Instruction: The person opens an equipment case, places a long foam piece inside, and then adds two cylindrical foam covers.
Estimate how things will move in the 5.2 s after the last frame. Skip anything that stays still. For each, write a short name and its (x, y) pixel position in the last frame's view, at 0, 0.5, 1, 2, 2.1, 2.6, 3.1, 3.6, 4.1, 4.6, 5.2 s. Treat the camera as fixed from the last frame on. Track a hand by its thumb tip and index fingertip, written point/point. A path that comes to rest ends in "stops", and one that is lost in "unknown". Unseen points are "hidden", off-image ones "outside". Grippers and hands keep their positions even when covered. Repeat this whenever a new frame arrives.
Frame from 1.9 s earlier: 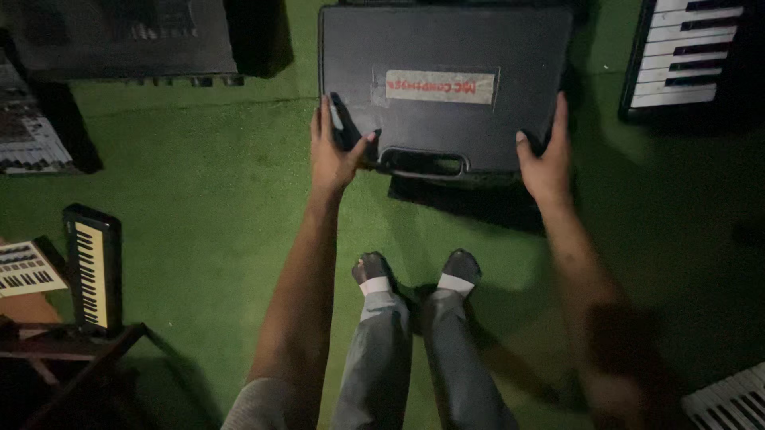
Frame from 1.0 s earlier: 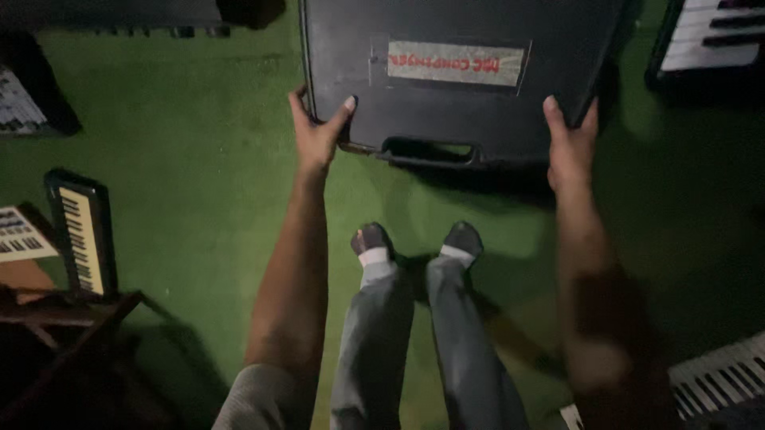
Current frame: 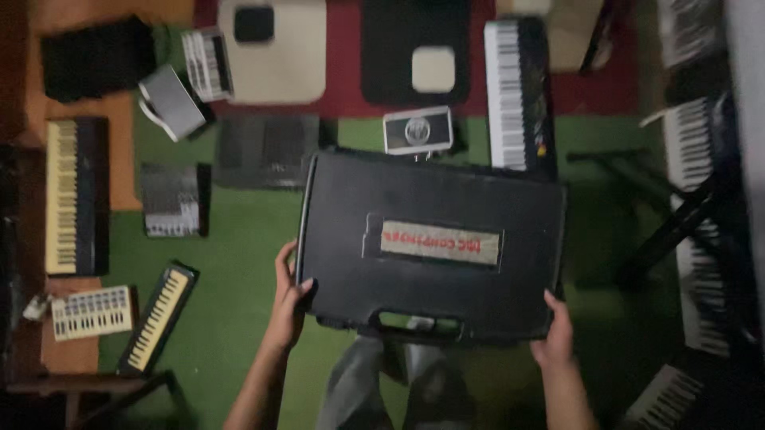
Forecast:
black plastic microphone case with red-lettered label: (435, 244) (418, 214) (385, 172) (98, 160) (126, 186) outside outside outside outside outside outside
left hand: (313, 281)/(293, 242) (195, 316)/(161, 237) (93, 327)/(79, 216) outside outside unknown
right hand: (547, 290)/(533, 286) (624, 282)/(602, 259) (620, 209)/(572, 205) (428, 85)/(423, 63) (425, 65)/(416, 55) (58, 53)/outside outside outside outside unknown

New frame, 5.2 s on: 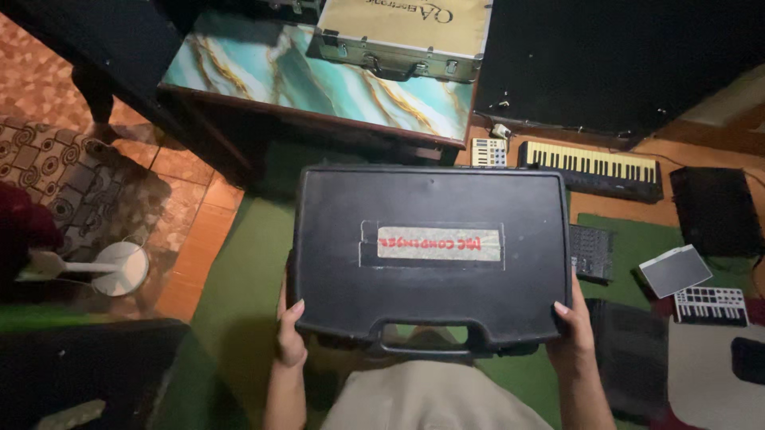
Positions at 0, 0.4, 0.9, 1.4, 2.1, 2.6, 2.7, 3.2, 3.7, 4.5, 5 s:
black plastic microphone case with red-lettered label: (433, 253) (416, 205) (408, 152) (414, 109) (384, 73) (374, 69) (373, 70) (374, 66) (387, 45) (435, 86) (435, 98)
left hand: (299, 307)/(297, 259) (288, 236)/(288, 193) (293, 173)/(296, 145) (318, 132)/(315, 110) (305, 75)/(298, 63) (301, 73)/(295, 64) (301, 73)/(294, 65) (294, 75)/(287, 66) (296, 55)/(290, 44) (347, 97)/(336, 81) (353, 104)/(343, 90)
right hand: (559, 308)/(561, 263) (523, 267)/(528, 230) (501, 205)/(507, 178) (502, 132)/(503, 128) (455, 96)/(457, 97) (440, 85)/(444, 86) (439, 84)/(444, 85) (444, 83)/(447, 81) (462, 71)/(468, 63) (516, 117)/(520, 105) (513, 126)/(517, 118)

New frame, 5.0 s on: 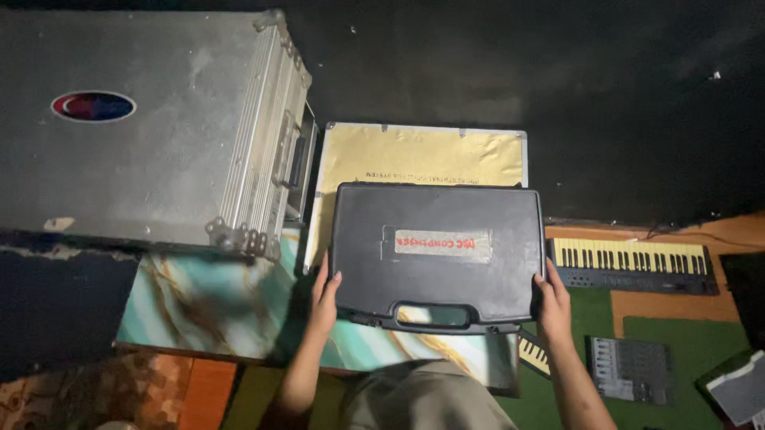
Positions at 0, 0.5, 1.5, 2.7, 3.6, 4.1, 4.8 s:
black plastic microphone case with red-lettered label: (436, 251) (423, 231) (433, 207) (431, 187) (410, 135) (408, 129) (409, 121)
left hand: (338, 275)/(330, 251) (326, 252)/(319, 233) (383, 284)/(379, 233) (366, 261)/(367, 213) (347, 130)/(344, 107) (344, 115)/(341, 100) (338, 103)/(339, 92)
right hand: (538, 278)/(543, 259) (519, 250)/(526, 239) (488, 266)/(502, 227) (500, 263)/(515, 214) (478, 147)/(492, 109) (480, 130)/(486, 111) (485, 124)/(487, 107)

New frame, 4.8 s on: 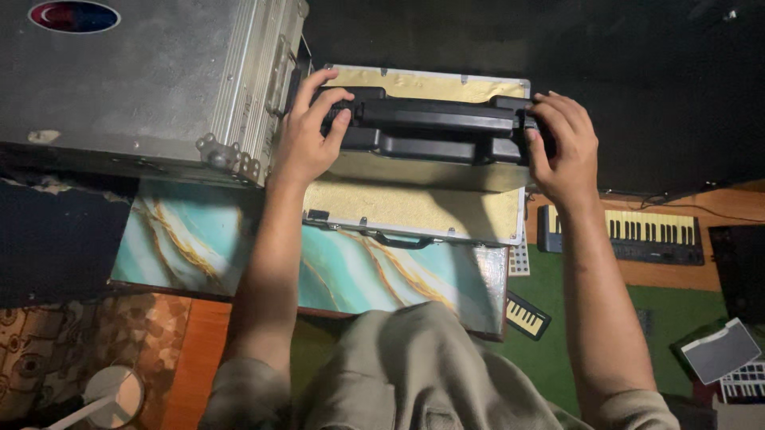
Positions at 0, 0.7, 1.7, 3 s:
black plastic microphone case with red-lettered label: (438, 131) (436, 131) (429, 125) (434, 105)
left hand: (347, 112)/(346, 97) (354, 111)/(360, 92) (355, 102)/(354, 77) (411, 116)/(435, 81)
right hand: (531, 131)/(533, 109) (518, 133)/(528, 102) (527, 114)/(524, 94) (470, 79)/(471, 74)

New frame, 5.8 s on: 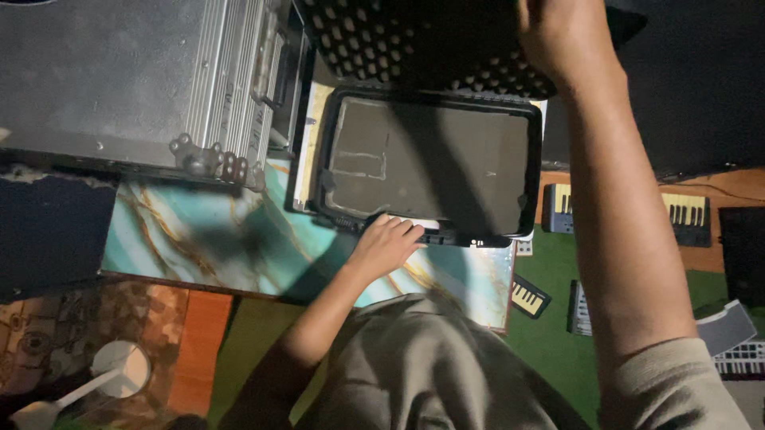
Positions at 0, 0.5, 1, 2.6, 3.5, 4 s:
black plastic microphone case with red-lettered label: (430, 141) (432, 143) (434, 141) (437, 127) (471, 108) (471, 108)
left hand: (423, 248)/(415, 236) (425, 255)/(417, 244) (423, 255)/(417, 244) (425, 241)/(431, 224) (414, 196)/(404, 154) (414, 198)/(403, 173)
right hand: (530, 3)/(530, 7) outside outside unknown

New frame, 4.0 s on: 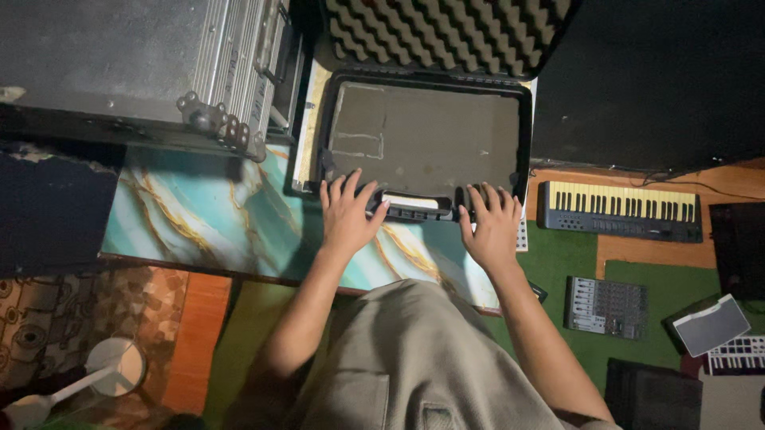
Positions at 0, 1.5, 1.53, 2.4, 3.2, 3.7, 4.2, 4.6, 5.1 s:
left hand: (386, 206)/(374, 183) (385, 203)/(373, 183) (385, 203)/(373, 184) (381, 165)/(367, 128) (389, 96)/(370, 47) (377, 156)/(371, 127) (375, 191)/(366, 177) (377, 192)/(364, 184) (380, 189)/(369, 180)
right hand: (462, 210)/(471, 186) (463, 212)/(476, 195) (463, 212)/(476, 196) (442, 161)/(460, 128) (419, 81)/(441, 35) (443, 134)/(458, 102) (462, 190)/(479, 180) (463, 192)/(477, 185) (467, 195)/(480, 192)

